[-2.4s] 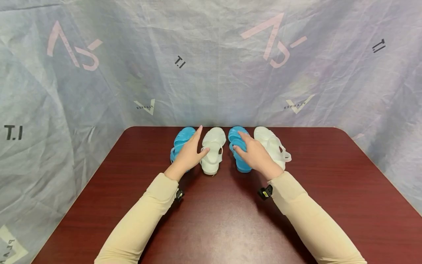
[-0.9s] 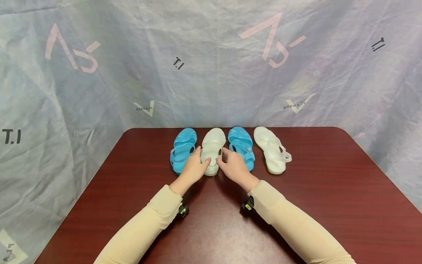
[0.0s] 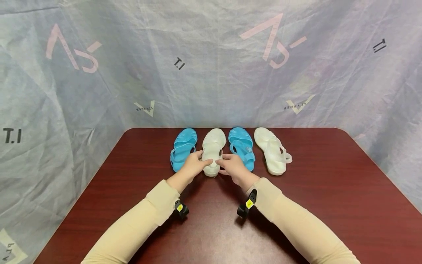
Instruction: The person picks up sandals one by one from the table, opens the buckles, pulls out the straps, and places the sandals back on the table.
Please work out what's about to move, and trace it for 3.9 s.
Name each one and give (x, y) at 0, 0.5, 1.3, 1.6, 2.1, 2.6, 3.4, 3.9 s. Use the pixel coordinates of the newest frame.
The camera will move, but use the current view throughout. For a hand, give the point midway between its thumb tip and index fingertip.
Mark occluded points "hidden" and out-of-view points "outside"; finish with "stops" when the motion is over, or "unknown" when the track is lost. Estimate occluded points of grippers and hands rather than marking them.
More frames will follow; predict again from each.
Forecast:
white sandal: (213, 152) (213, 153) (213, 155) (213, 156) (213, 157) (213, 160) (214, 164) (215, 167)
left hand: (209, 154) (209, 156) (208, 160) (208, 161) (209, 163) (208, 165) (209, 171) (209, 174)
right hand: (219, 158) (220, 159) (221, 162) (221, 164) (221, 166) (222, 169) (223, 174) (223, 176)

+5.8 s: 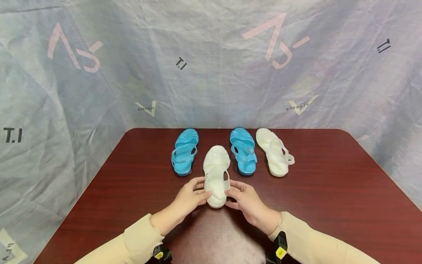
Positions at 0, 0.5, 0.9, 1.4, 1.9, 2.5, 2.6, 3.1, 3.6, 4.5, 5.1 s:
right hand: (227, 187) (231, 174) (224, 155) (210, 153) (209, 162) (209, 176) (209, 177) stops

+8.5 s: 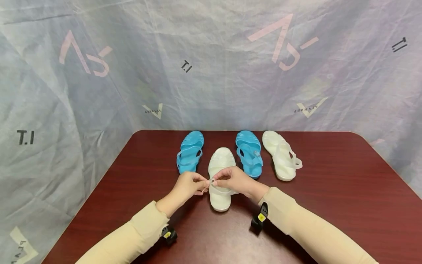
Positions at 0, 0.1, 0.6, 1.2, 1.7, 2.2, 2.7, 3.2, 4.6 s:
right hand: (213, 182) (213, 183) (212, 183) (211, 183) (212, 183) (212, 183) (213, 183) (212, 183) (215, 170)

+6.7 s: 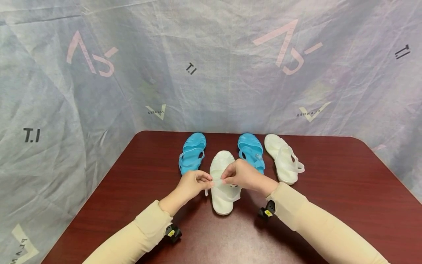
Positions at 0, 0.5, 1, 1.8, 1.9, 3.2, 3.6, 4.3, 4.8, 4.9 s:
left hand: (213, 183) (213, 183) (208, 183) (211, 192) (210, 193) (214, 197) (214, 197) (214, 194) (214, 191) (214, 190)
right hand: (223, 182) (229, 181) (244, 174) (240, 188) (238, 191) (230, 199) (230, 199) (230, 196) (230, 193) (229, 192)

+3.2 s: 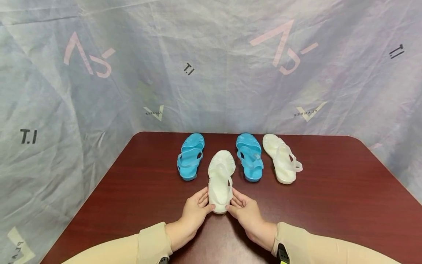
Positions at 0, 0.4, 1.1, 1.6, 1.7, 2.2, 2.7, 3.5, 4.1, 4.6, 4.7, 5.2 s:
white sandal: (221, 182) (221, 182) (221, 180) (220, 177) (221, 176) (220, 175) (220, 173) (220, 169) (220, 166) (220, 164) stops
left hand: (213, 197) (213, 197) (213, 194) (213, 190) (213, 190) (213, 189) (213, 187) (213, 182) (213, 178) (214, 176) stops
right hand: (229, 199) (229, 198) (228, 196) (228, 193) (228, 192) (229, 190) (228, 188) (228, 184) (228, 180) (228, 178) stops

